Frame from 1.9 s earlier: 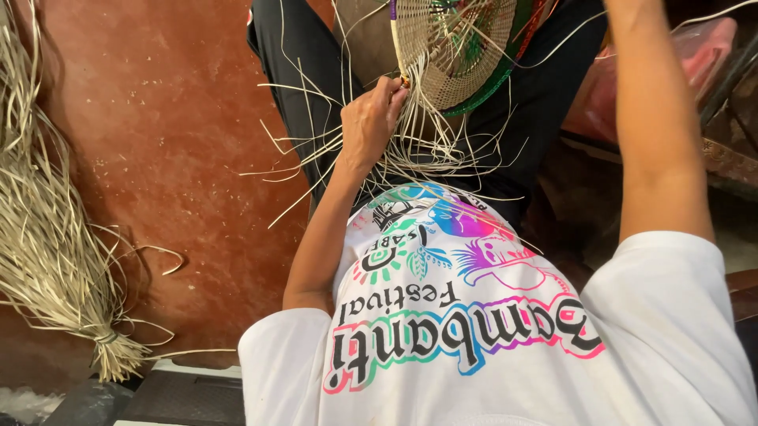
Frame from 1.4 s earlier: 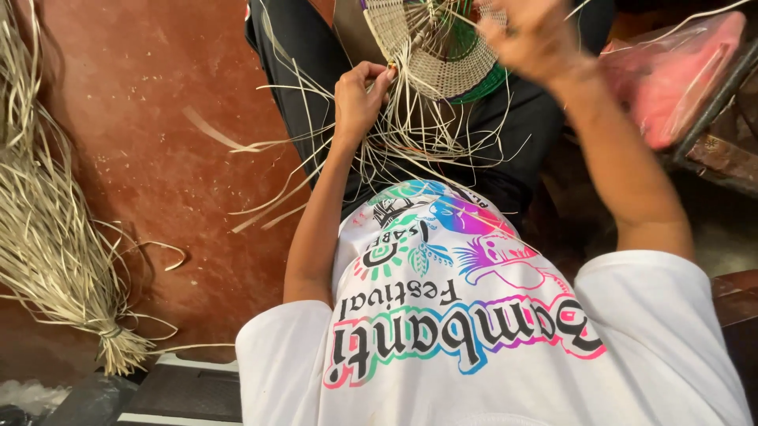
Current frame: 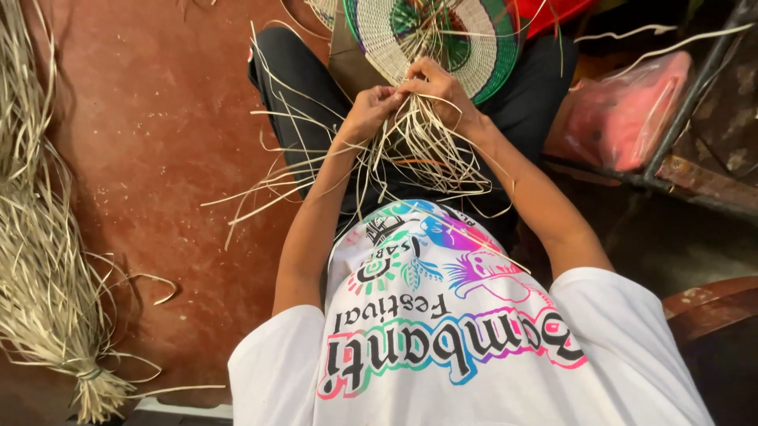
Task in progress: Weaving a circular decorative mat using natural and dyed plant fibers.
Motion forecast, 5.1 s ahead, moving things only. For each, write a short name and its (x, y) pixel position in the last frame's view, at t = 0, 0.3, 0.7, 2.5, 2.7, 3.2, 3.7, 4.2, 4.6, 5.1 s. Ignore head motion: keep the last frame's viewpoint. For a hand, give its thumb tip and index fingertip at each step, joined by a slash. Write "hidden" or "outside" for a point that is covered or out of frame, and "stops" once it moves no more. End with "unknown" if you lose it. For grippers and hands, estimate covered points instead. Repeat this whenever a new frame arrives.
round woven fiber mat with green trim and loose strands: (434, 31) outside outside outside outside (414, 7) (418, 7) (417, 7) (424, 20) (431, 5)
left hand: (403, 96)/(402, 100) (406, 81)/(408, 95) (375, 44)/(388, 54) outside outside/(355, 21) (370, 27)/(366, 0) (368, 31)/(370, 12) (378, 38)/(371, 14) (376, 41)/(376, 39) (373, 41)/(377, 38)
right hand: (407, 88)/(399, 91) (399, 76)/(412, 76) (490, 9)/outside unknown

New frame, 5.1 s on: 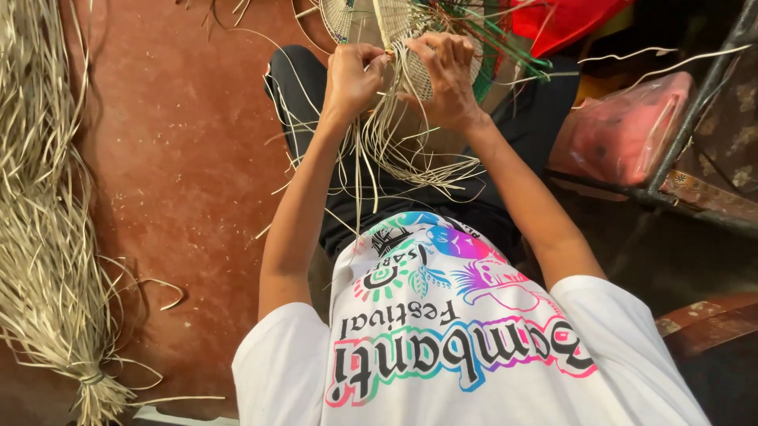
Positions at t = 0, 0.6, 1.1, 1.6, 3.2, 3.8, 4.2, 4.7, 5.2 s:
round woven fiber mat with green trim and loose strands: (436, 30) (437, 34) (450, 38) (446, 35) (437, 55) (398, 67) (419, 74) (430, 79) (435, 84)
left hand: (380, 61)/(383, 58) (385, 57)/(388, 57) (391, 64)/(396, 64) (389, 67)/(391, 66) (350, 173)/(340, 171) (402, 159)/(399, 162) (410, 160)/(404, 166) (423, 136)/(418, 97) (422, 91)/(413, 110)
right hand: (393, 90)/(407, 40) (401, 80)/(402, 36) (406, 59)/(393, 52) unknown

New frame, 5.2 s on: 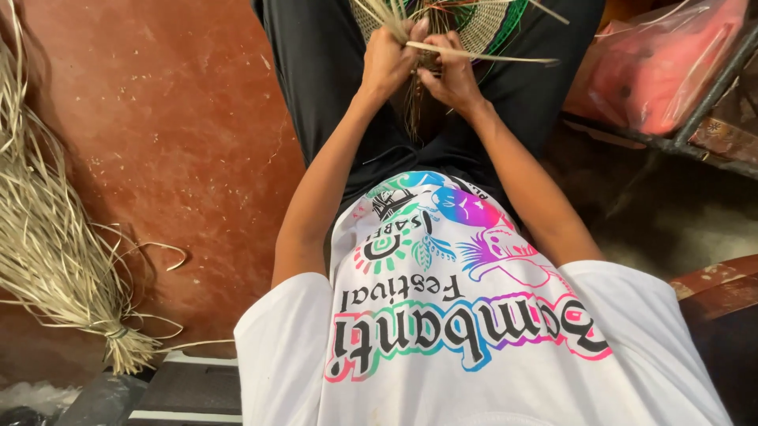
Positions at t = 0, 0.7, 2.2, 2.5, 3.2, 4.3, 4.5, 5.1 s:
round woven fiber mat with green trim and loose strands: (441, 14) (432, 17) (429, 13) (429, 14) (429, 20) (425, 27) (429, 28) (424, 31)
left hand: (425, 26)/(414, 50) (421, 49)/(415, 46) (438, 107)/(433, 42) (437, 106)/(440, 46) (402, 39)/(401, 40) (413, 40)/(402, 44) (420, 35)/(407, 40) (421, 75)/(412, 73)
right hand: (424, 72)/(423, 44) (444, 39)/(440, 45) outside (478, 28)/(482, 3) (438, 51)/(438, 50) (439, 40)/(447, 49) (441, 47)/(443, 44) (447, 44)/(446, 44)

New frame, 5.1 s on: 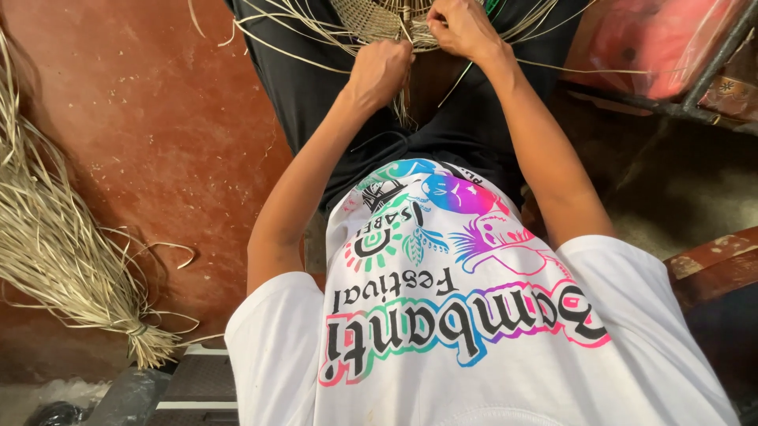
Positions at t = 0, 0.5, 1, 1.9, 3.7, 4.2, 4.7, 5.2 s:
left hand: (408, 60)/(399, 58) (405, 77)/(408, 68) (407, 77)/(408, 68) (411, 23)/(408, 32) (418, 72)/(402, 26) (289, 3)/outside unknown
right hand: (435, 24)/(433, 25) (425, 31)/(428, 26) (427, 34)/(429, 31) (436, 35)/(417, 10) (648, 12)/(667, 3) (425, 32)/(435, 26) (425, 24)/(424, 24) (419, 31)/(421, 28)

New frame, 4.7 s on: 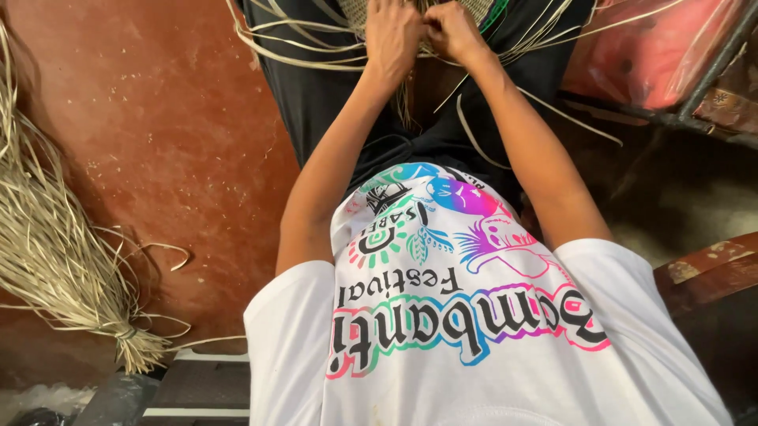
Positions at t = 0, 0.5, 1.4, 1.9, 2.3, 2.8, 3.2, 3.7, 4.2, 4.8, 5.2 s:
round woven fiber mat with green trim and loose strands: (420, 12) (417, 18) (419, 24) (422, 26) (424, 19) (429, 3) outside outside (422, 1) (412, 8) (410, 10)
right hand: (427, 32)/(426, 31) (421, 38)/(423, 35) (434, 32)/(439, 41) (438, 37)/(441, 40) (449, 32)/(437, 20) (423, 34)/(425, 34) (416, 24)/(420, 15) (427, 55)/(422, 54) (431, 39)/(442, 45) (442, 73)/(441, 69) (439, 77)/(448, 76)

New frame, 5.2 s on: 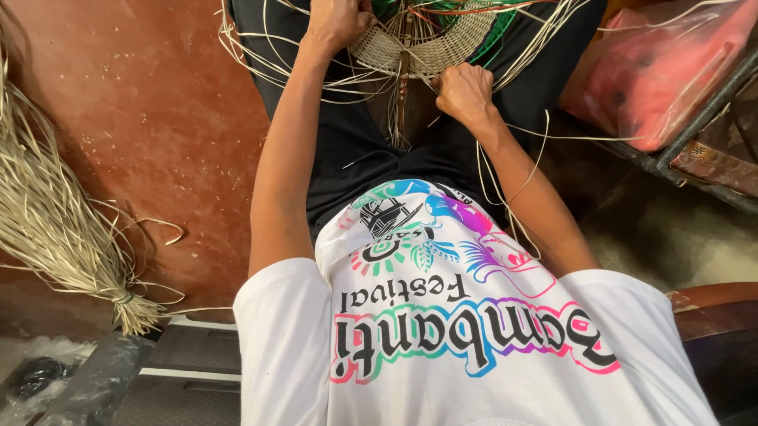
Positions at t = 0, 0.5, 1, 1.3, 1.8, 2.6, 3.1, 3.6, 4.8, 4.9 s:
round woven fiber mat with green trim and loose strands: (420, 17) (420, 20) (426, 20) (431, 22) (436, 19) (440, 26) (435, 30) (435, 26) stops
left hand: (369, 17)/(364, 14) (415, 56)/(393, 63) (417, 120)/(413, 119) (418, 90)/(420, 78) (404, 44)/(399, 38) (405, 36)/(395, 42) (427, 48)/(423, 63) (422, 67)/(417, 70) (427, 73)/(420, 73) (426, 73)/(420, 73)
right hand: (444, 86)/(453, 86) (440, 86)/(451, 92) (428, 65)/(434, 88) (428, 72)/(436, 86) (415, 94)/(415, 92) (417, 99)/(417, 93) (420, 103)/(419, 94) (443, 67)/(447, 71) (440, 58)/(440, 56) (440, 59)/(439, 57)

